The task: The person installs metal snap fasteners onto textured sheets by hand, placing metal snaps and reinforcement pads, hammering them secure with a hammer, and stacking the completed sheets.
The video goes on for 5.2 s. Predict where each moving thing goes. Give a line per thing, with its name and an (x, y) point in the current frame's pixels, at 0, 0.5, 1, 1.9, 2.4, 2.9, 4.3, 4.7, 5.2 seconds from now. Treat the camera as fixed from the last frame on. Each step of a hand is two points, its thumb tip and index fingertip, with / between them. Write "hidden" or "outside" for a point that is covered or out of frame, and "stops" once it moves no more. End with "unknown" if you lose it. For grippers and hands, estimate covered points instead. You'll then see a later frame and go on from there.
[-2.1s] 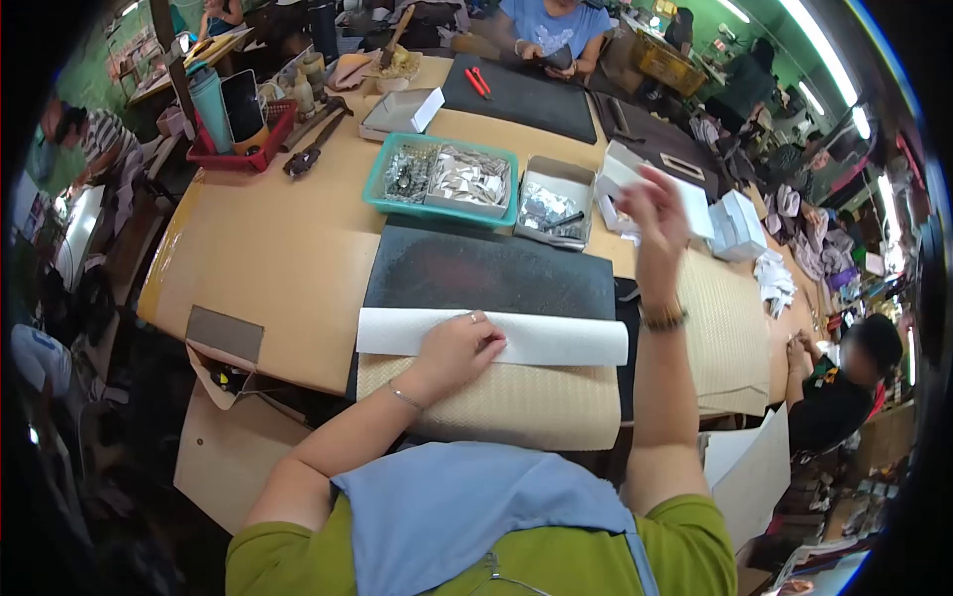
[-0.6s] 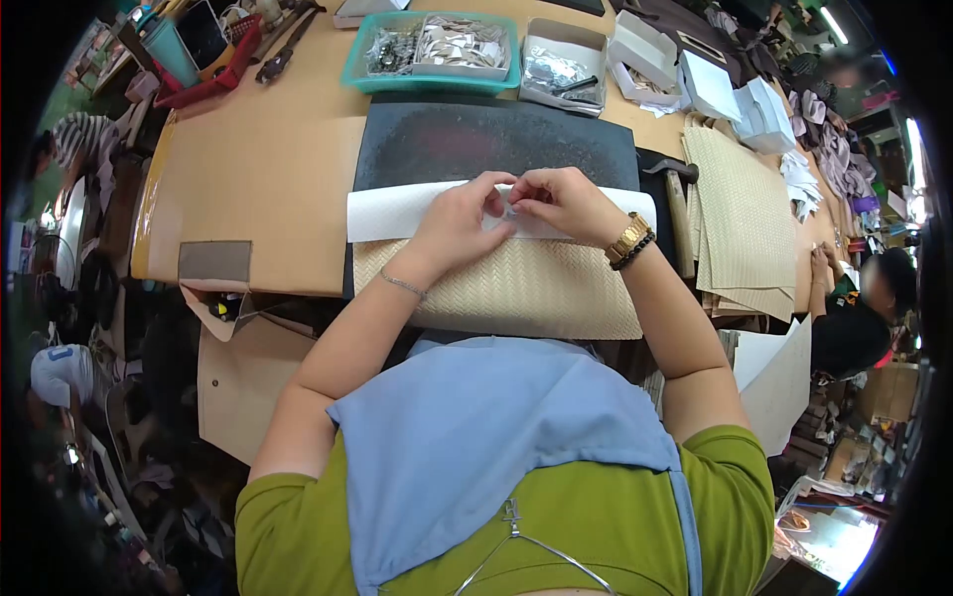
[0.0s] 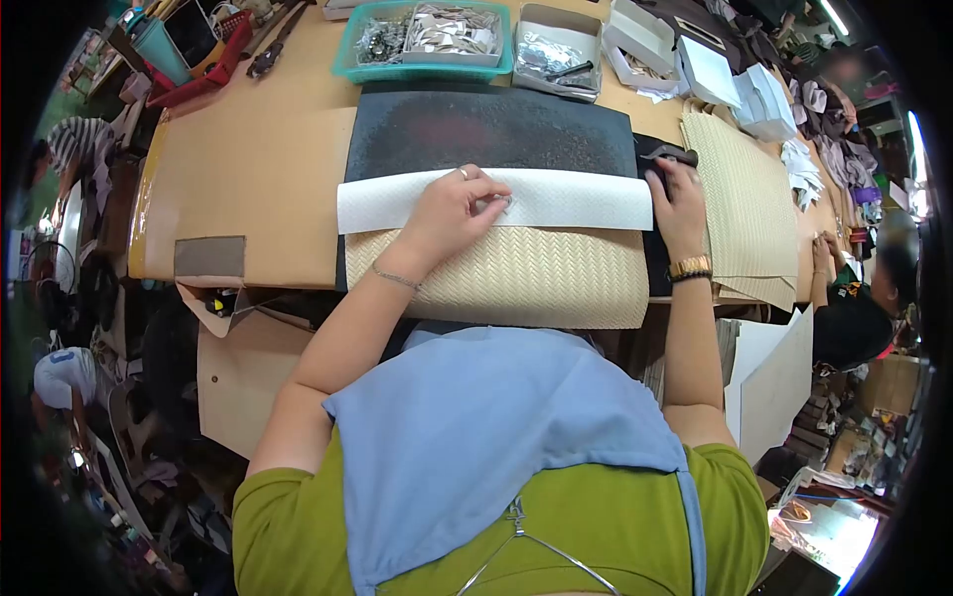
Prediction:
wooden-handled hammer: (675, 167) (691, 184) (595, 217) (566, 210) (530, 202) (570, 205) (699, 147) stops
cream woven-texture sheet: (496, 253) (510, 247) (525, 240) (507, 235) (490, 242) (503, 249) (279, 198) (253, 186) (232, 181)
cream woven-texture sheet: (752, 201) (752, 201) (752, 201) (752, 201) (752, 201) (752, 201) (754, 200) (545, 221) (535, 225)
left hand: (503, 207)/(506, 197) (502, 207)/(500, 196) (503, 207)/(498, 197) (497, 206)/(496, 195) (508, 225)/(481, 137) (490, 234)/(481, 143) (230, 199)/(191, 181) (216, 195)/(178, 193) (394, 190)/(363, 148)
right hand: (651, 175)/(660, 160) (659, 230)/(658, 214) (591, 280)/(608, 225) (585, 274)/(580, 217) (579, 258)/(551, 207) (593, 262)/(594, 207) (747, 199)/(744, 196) (600, 228)/(598, 191) (650, 234)/(678, 208)

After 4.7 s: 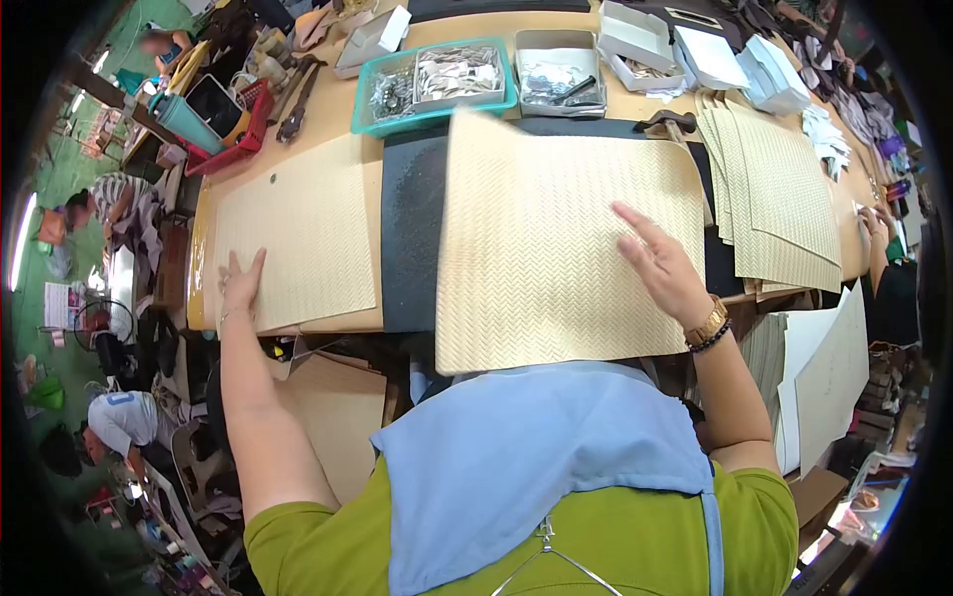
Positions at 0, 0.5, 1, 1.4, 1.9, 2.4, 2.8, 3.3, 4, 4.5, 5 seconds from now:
cream woven-texture sheet: (566, 246) (568, 249) (554, 239) (513, 247) (517, 242) stops
metal snap fastener: hidden hidden hidden hidden hidden hidden hidden (507, 205) (526, 144) (514, 147) (506, 148)
left hand: (265, 252)/(229, 252) (426, 234)/(392, 199) (414, 223)/(398, 185) (379, 216)/(357, 189) (391, 98)/(386, 98) (391, 106)/(388, 101) (390, 99)/(389, 98) (503, 208)/(504, 184) (500, 159)/(495, 130) (501, 144)/(497, 142) (499, 144)/(497, 143)
right hand: (620, 244)/(615, 207) (681, 240)/(704, 207) (683, 230)/(699, 196) (639, 228)/(650, 185) (603, 245)/(608, 218) (603, 242)/(609, 217) (603, 244)/(609, 218) (551, 238)/(546, 211) (527, 153)/(525, 138) (522, 154)/(525, 143) (513, 160)/(515, 151)

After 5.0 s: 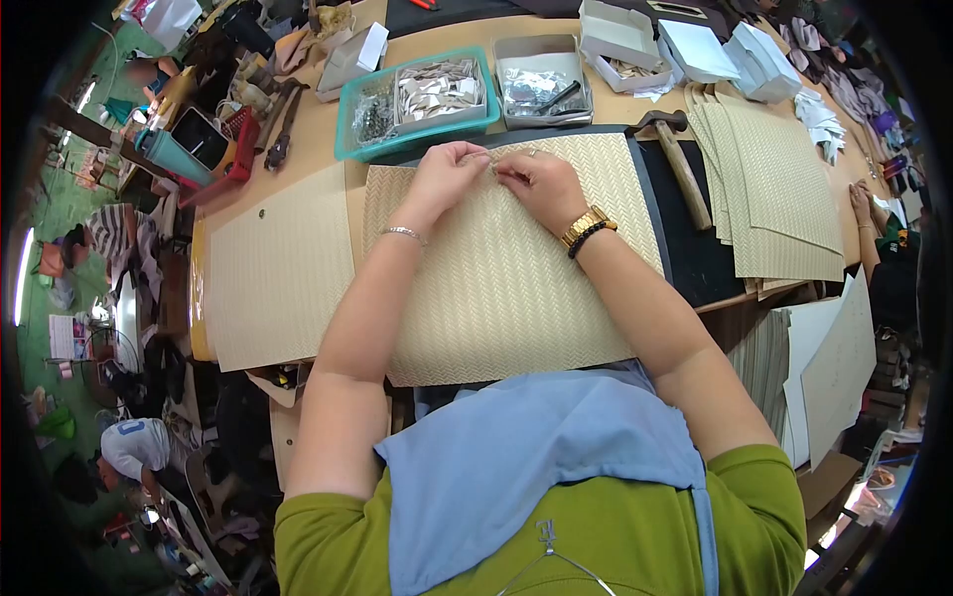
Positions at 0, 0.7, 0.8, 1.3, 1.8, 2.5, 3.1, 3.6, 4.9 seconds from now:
cream woven-texture sheet: (509, 261) (516, 295) (516, 294) (521, 292) (532, 293) (525, 292) (518, 298) stops
metal snap fastener: (493, 164) (517, 268) (521, 267) (516, 264) (516, 264) (516, 264) hidden hidden hidden
left hand: (485, 160)/(483, 159) (508, 282)/(507, 270) (511, 274)/(508, 266) (493, 192)/(490, 177) (411, 91)/(412, 89) (415, 80)/(422, 71) (503, 262)/(504, 251) stops
right hand: (499, 177)/(501, 168) (538, 296)/(530, 279) (541, 308)/(533, 284) (542, 306)/(539, 278) (545, 305)/(541, 278) (544, 303)/(542, 278) (543, 283)/(539, 267) (527, 259)/(525, 243) (525, 260)/(527, 254)

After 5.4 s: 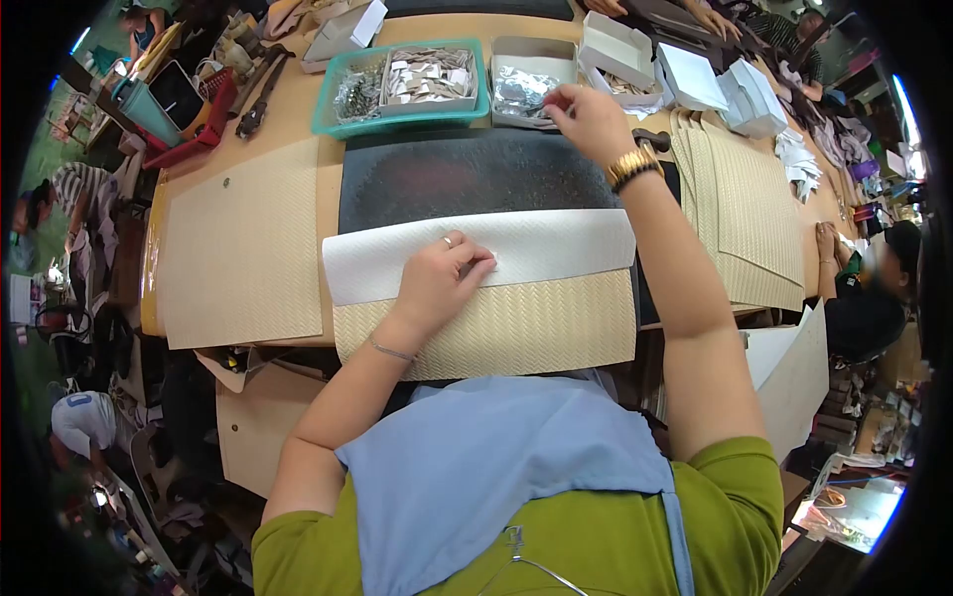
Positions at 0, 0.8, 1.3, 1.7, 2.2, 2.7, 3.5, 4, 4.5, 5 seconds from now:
wooden-handled hammer: (652, 142) (652, 142) (652, 142) (652, 142) (652, 142) (652, 142) (652, 142) (669, 174) (558, 281) (540, 273)
small square reinforcement pad: (493, 264) (480, 257) (479, 260) (480, 262) (481, 262) (480, 262) (471, 272) (475, 272) (479, 270) (471, 272)
small metal snap washer: hidden hidden hidden hidden hidden (550, 87) (470, 269) (474, 271) (479, 269) (471, 271)
slim black tool: (543, 85) (531, 59) (542, 70) stops
right hand: (550, 110)/(547, 105) (541, 73)/(543, 65) (550, 104)/(547, 101) (548, 103)/(546, 101) (551, 93)/(548, 88) (554, 92)/(550, 86) (503, 245)/(497, 235) (662, 197)/(673, 195) (577, 336)/(583, 283) (570, 329)/(568, 277)

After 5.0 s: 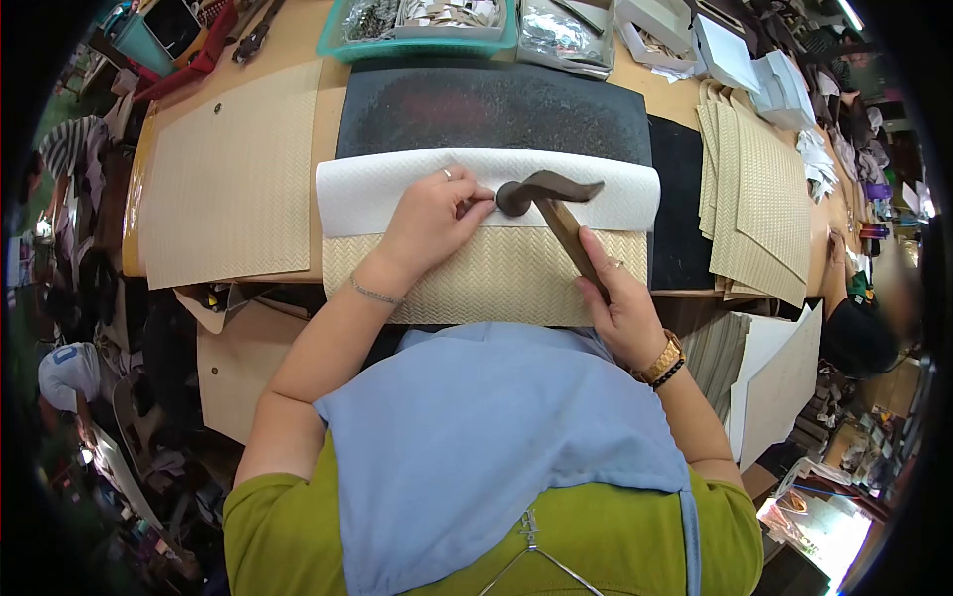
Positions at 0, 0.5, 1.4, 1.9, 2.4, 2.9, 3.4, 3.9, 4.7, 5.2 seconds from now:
wooden-handled hammer: (560, 219) (542, 208) (624, 197) (695, 170) stops
cream woven-texture sheet: (487, 238) (480, 243) (481, 247) (487, 211) (185, 223) (197, 189) (195, 148) stops
cream woven-texture sheet: (771, 192) (771, 192) (771, 192) (771, 192) (771, 192) (771, 192) (777, 200) (532, 211) (496, 198) (496, 198)
metal snap fastener: hidden hidden hidden (497, 97) (335, 65) (215, 104) stops
left hand: (487, 207)/(487, 198) (499, 224)/(483, 145) (384, 191)/(419, 146) (328, 140)/(344, 154) (171, 157)/(174, 161) (213, 178)/(174, 182) (251, 146)/(246, 125) (379, 179)/(406, 177) (362, 37)/(357, 25) (358, 16)/(357, 20)
right hand: (584, 284)/(589, 227) (583, 270)/(555, 214) (631, 247)/(643, 201) (664, 207)/(686, 172) (577, 238)/(582, 201) (618, 219)/(625, 186) (746, 208)/(758, 198) (652, 226)/(669, 200) (579, 219)/(592, 185) (582, 217)/(594, 187)

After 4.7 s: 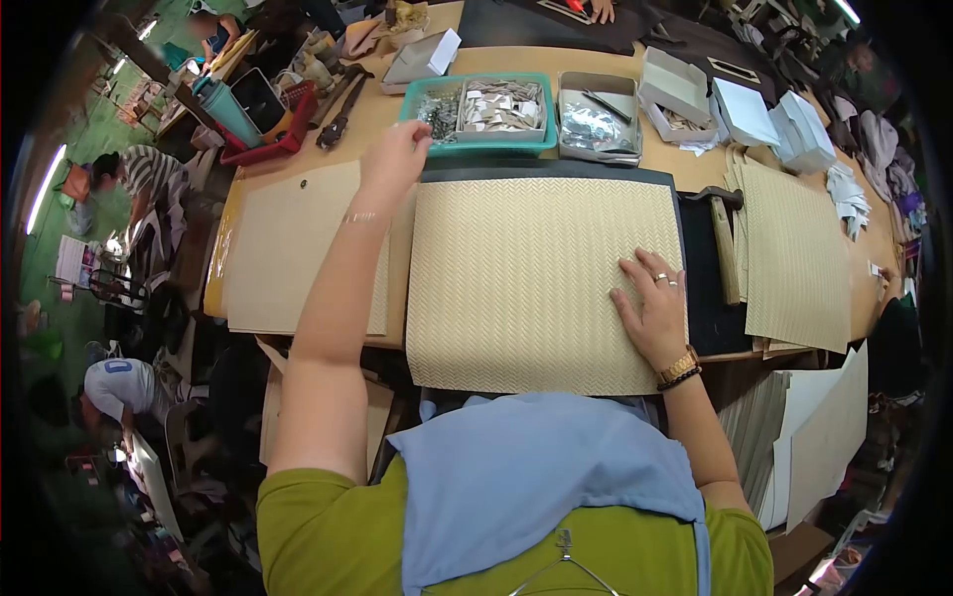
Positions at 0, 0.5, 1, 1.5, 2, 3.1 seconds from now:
metal snap fastener: hidden hidden hidden (436, 107) (573, 284) (567, 194)
left hand: (429, 141)/(425, 129) (424, 117)/(423, 120) (429, 130)/(426, 124) (435, 110)/(434, 106) (567, 277)/(571, 265) (543, 185)/(537, 175)
right hand: (617, 296)/(627, 265) (619, 294)/(629, 267) (617, 295)/(627, 267) (618, 294)/(628, 267) (576, 297)/(575, 272) (567, 200)/(570, 189)

